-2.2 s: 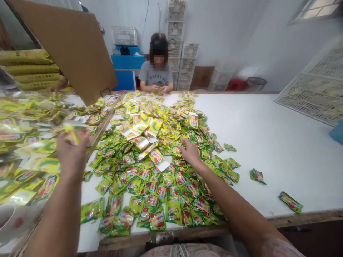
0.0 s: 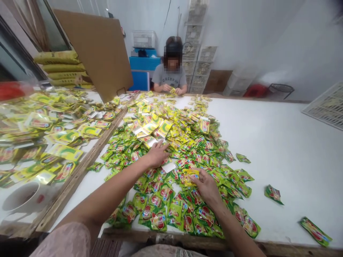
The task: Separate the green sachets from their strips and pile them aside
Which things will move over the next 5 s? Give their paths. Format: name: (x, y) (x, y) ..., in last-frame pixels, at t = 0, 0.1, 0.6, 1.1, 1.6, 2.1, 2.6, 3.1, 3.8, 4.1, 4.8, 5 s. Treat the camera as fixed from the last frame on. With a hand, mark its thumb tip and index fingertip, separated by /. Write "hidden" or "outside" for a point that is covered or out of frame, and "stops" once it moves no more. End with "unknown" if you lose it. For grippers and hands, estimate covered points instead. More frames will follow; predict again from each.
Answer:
yellow carton: (165, 161) (164, 160) (174, 164) (173, 173) (173, 178) (170, 180) (171, 178) (112, 130) hidden hidden hidden hidden
yellow carton: (148, 141) (148, 141) (148, 141) (148, 141) (148, 141) (148, 141) (148, 141) (148, 141) (162, 155) (155, 170) (160, 168) (163, 167)
small yellow sachets: (190, 176) (194, 175) (197, 159) (191, 162) (182, 168) (176, 164) hidden hidden hidden hidden hidden hidden
small yellow sachets: hidden hidden hidden hidden hidden hidden hidden hidden (186, 156) (193, 160) (185, 159) (181, 157)
left hand: (158, 162)/(170, 154) (160, 163)/(168, 155) (175, 161)/(169, 159) (173, 169)/(167, 168) (175, 174)/(172, 171) (174, 174)/(176, 171) (175, 173)/(176, 171) (122, 135)/(115, 133) (160, 157)/(163, 153) (150, 168)/(159, 170) (165, 169)/(158, 166) (167, 168)/(165, 166)
right hand: (190, 174)/(191, 171) (193, 173)/(195, 173) (196, 157)/(199, 155) (190, 160)/(192, 159) (180, 164)/(180, 164) (179, 166)/(180, 163) (175, 173)/(176, 177) (173, 152)/(173, 151) (184, 157)/(184, 152) (190, 159)/(193, 160) (183, 159)/(187, 161) (180, 156)/(184, 160)

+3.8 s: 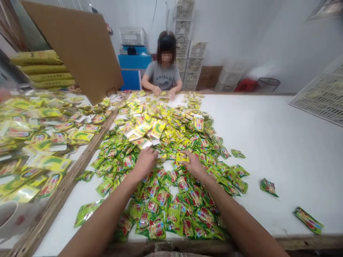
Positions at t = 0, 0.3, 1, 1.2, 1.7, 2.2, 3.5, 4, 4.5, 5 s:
yellow carton: (157, 158) (152, 176) (155, 174) (159, 172) (159, 179) (160, 183) (158, 186) (154, 185) (153, 183) hidden
small yellow sachets: (182, 158) (190, 161) (181, 161) (177, 160) (174, 167) (176, 170) (170, 171) hidden hidden hidden
left hand: (155, 161)/(158, 156) (144, 173)/(155, 174) (161, 173)/(153, 170) (163, 172)/(161, 170) (161, 176)/(164, 170) (164, 178)/(165, 169) (162, 177)/(163, 170) (160, 174)/(160, 169) (160, 173)/(162, 172) unknown
right hand: (180, 159)/(180, 153) (186, 160)/(189, 161) (179, 161)/(183, 163) (175, 159)/(180, 162) (173, 165)/(178, 165) (173, 168)/(177, 168) (170, 174)/(174, 172) (159, 179)/(162, 176) (156, 174)/(158, 169) (166, 144)/(170, 133)

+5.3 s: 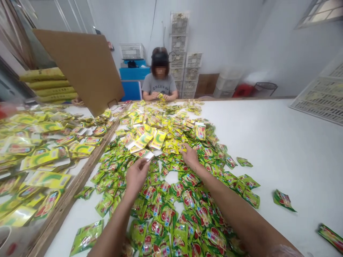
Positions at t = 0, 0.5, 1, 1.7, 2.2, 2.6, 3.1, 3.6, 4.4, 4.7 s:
yellow carton: (144, 154) (144, 154) (144, 154) (144, 154) (144, 154) (144, 154) (145, 154) (164, 159) (173, 178) (175, 188)
yellow carton: hidden hidden hidden hidden hidden hidden hidden (172, 169) (177, 172) (179, 174)
small yellow sachets: hidden (192, 164) (205, 165) (203, 164) (187, 175) (182, 178) (189, 172) (193, 168) (198, 167) (191, 175)
left hand: (150, 161)/(150, 159) (171, 158)/(169, 159) (165, 150)/(167, 150) (174, 150)/(173, 153) (184, 173)/(179, 179) (184, 180)/(178, 176) (151, 159)/(146, 154) (157, 155)/(154, 156) (179, 180)/(174, 178) (178, 184)/(176, 184)
right hand: (180, 150)/(180, 146) (194, 160)/(195, 160) (202, 162)/(204, 159) (203, 163)/(202, 161) (188, 173)/(189, 170) (183, 177)/(181, 173) (188, 170)/(187, 170) (193, 169)/(191, 167) (195, 170)/(192, 166) (190, 177)/(188, 174)

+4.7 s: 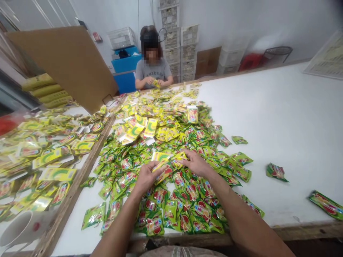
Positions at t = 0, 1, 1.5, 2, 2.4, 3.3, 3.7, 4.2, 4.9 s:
yellow carton: (163, 171) (164, 174) (160, 181) hidden hidden (64, 157) stops
yellow carton: (160, 156) (160, 156) (160, 156) (160, 156) (159, 161) (138, 161) (137, 179) (147, 170) (134, 162)
left hand: (165, 167)/(165, 167) (168, 171)/(168, 167) (164, 171)/(164, 169) (78, 142)/(54, 141) (163, 167)/(167, 150) (152, 162)/(142, 147) (154, 172)/(153, 163) (156, 164)/(157, 162) (145, 157)/(146, 155)
right hand: (177, 160)/(177, 158) (172, 156)/(180, 155) (162, 172)/(163, 166) (186, 152)/(183, 147) (182, 145)/(181, 145) (160, 168)/(164, 169) (164, 169)/(166, 170) (167, 161)/(166, 157) (170, 140)/(170, 141)

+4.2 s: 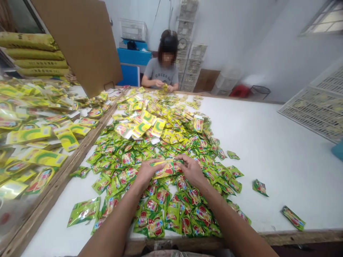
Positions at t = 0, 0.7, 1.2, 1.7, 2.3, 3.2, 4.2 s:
yellow carton: (167, 168) (154, 159) (156, 163) (158, 164) (159, 165) (158, 166) (161, 169)
small yellow sachets: hidden (174, 141) (174, 154) (174, 158) (172, 159) (174, 163) hidden
left hand: (165, 164)/(164, 162) (155, 155)/(153, 154) (156, 157)/(154, 154) (159, 159)/(158, 156) (161, 161)/(159, 158) (161, 160)/(159, 159) (163, 162)/(161, 160)
right hand: (176, 163)/(174, 159) (177, 144)/(176, 144) (171, 156)/(173, 153) (172, 157)/(173, 159) (169, 160)/(175, 157) (171, 163)/(178, 156) (166, 168)/(171, 152)

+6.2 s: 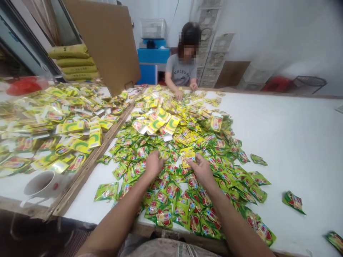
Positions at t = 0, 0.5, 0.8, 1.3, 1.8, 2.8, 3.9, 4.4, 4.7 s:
yellow carton: (155, 125) (155, 125) (155, 125) (163, 120) (176, 155) (96, 94) hidden hidden hidden
yellow carton: hidden hidden hidden hidden (158, 144) (158, 144) (158, 161) (184, 168) (187, 172)
small yellow sachets: (188, 156) (189, 157) (189, 158) (196, 157) (194, 160) (195, 157) (194, 160) (200, 157) (194, 158)
left hand: (168, 158)/(161, 160) (182, 160)/(179, 159) (187, 160)/(178, 161) (163, 130)/(155, 118) (173, 157)/(170, 147) (114, 105)/(100, 99) (158, 169)/(151, 164) (182, 167)/(179, 165) (183, 168)/(181, 167)
right hand: (185, 160)/(188, 159) (188, 159)/(187, 155) (189, 160)/(188, 157) (196, 156)/(195, 155) (191, 159)/(190, 155) (198, 156)/(198, 158) (194, 158)/(196, 160) (198, 157)/(197, 158) (193, 160)/(192, 159)

